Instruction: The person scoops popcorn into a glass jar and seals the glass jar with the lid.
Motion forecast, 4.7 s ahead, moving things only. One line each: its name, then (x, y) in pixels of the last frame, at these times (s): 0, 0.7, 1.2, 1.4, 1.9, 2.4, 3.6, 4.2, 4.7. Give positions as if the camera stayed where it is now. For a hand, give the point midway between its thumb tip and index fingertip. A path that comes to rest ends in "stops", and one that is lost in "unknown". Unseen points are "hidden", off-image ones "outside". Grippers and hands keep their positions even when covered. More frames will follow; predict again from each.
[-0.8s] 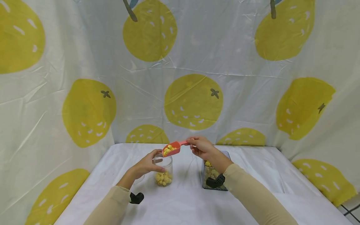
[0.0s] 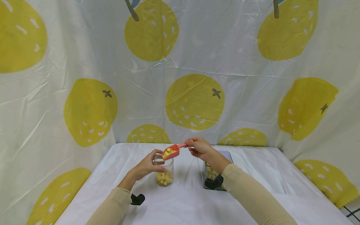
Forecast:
red plastic scoop: (173, 151) (172, 152) (172, 152) (172, 151) (171, 151) (172, 150) (185, 141) (194, 137) (202, 137)
left hand: (168, 162) (168, 163) (168, 163) (168, 163) (168, 163) (169, 160) (175, 150) (180, 146) (189, 143)
right hand: (189, 142) (186, 141) (184, 141) (184, 140) (182, 140) (181, 139) (197, 128) (208, 125) (216, 125)

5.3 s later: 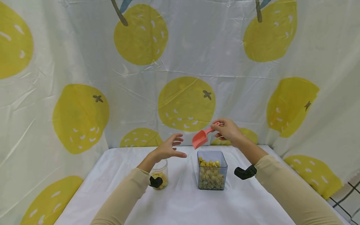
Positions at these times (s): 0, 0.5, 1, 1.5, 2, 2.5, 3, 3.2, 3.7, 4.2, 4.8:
red plastic scoop: (201, 137) (207, 138) (212, 140) (216, 143) (218, 145) (219, 150) (219, 152) (218, 153) (218, 157) (217, 159) (216, 161)
left hand: (189, 145) (196, 148) (201, 153) (207, 158) (209, 161) stops
right hand: (215, 126) (221, 127) (227, 129) (229, 132) (231, 134) (228, 138) (221, 142) (218, 145) (219, 150) (222, 148) (223, 151)

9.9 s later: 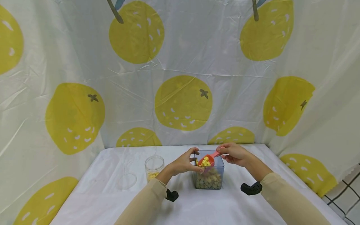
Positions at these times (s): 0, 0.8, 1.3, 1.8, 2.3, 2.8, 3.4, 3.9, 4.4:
red plastic scoop: (208, 160) (209, 159) (209, 158) (208, 157) (207, 157) (207, 156) (210, 152) (211, 149) (209, 147)
left hand: (206, 161) (206, 160) (206, 161) (206, 160) (206, 160) (205, 160) (205, 160) (205, 158) (202, 153)
right hand: (221, 151) (223, 149) (225, 149) (225, 149) (224, 148) (224, 148) (227, 146) (229, 144) (227, 141)

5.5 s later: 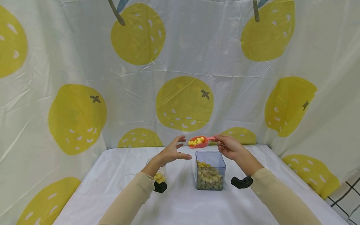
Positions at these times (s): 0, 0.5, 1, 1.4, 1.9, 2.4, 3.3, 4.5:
red plastic scoop: (200, 142) (193, 142) (187, 143) (179, 145) (172, 146) (167, 149) (165, 154) (165, 153)
left hand: (192, 146) (183, 145) (174, 146) (168, 147) (161, 152) (160, 161) (161, 165) (161, 164)
right hand: (219, 136) (211, 135) (204, 135) (198, 136) (190, 137) (183, 140) (180, 143) (178, 141)

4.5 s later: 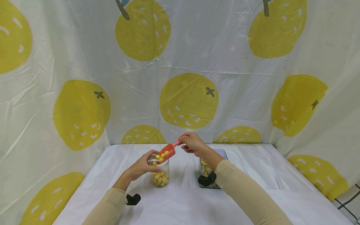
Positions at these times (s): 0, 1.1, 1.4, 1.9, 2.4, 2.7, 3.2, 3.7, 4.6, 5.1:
red plastic scoop: (168, 151) (167, 151) (167, 152) (169, 149) (172, 145) (175, 143) (185, 139) (196, 137) (210, 139) (218, 142)
left hand: (165, 162) (165, 163) (165, 162) (165, 158) (166, 150) (167, 148) (171, 143) (180, 141) (195, 143) (203, 149)
right hand: (182, 139) (179, 139) (177, 139) (179, 136) (184, 131) (188, 129) (198, 126) (210, 124) (224, 128) (232, 131)

